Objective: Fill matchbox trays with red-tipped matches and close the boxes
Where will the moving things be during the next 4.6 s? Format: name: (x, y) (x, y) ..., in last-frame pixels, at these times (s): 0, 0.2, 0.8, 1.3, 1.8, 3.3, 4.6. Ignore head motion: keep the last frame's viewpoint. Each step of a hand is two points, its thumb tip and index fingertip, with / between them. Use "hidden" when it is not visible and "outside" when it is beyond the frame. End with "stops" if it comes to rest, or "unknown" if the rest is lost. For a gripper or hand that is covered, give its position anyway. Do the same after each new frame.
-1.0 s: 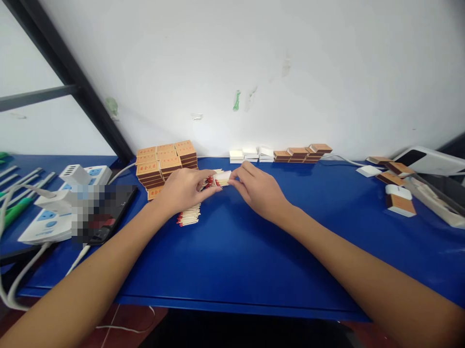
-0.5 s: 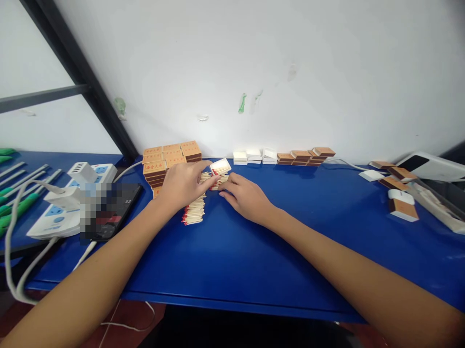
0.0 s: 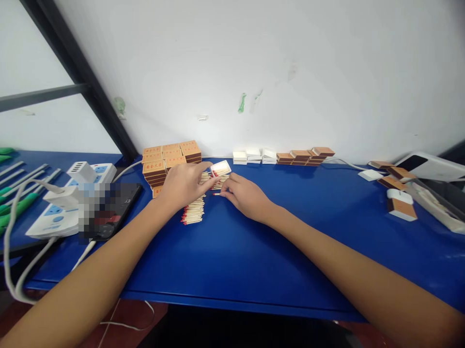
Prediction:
white matchbox tray: (220, 169) (219, 172) (225, 181) (217, 169) (219, 169) (219, 169) (226, 182)
red-tipped match: (219, 194) (223, 194) (229, 180) hidden hidden hidden hidden
red-tipped match: hidden hidden hidden hidden hidden (218, 193) (229, 180)
left hand: (216, 178)/(211, 168) (216, 179)/(210, 169) (224, 189)/(220, 178) (214, 177)/(208, 170) (215, 178)/(210, 168) (214, 178)/(210, 169) (224, 192)/(221, 182)
right hand: (223, 192)/(224, 195) (229, 191)/(229, 193) (234, 180)/(233, 182) (225, 190)/(224, 192) (223, 192)/(224, 193) (222, 192)/(219, 189) (235, 179)/(233, 182)

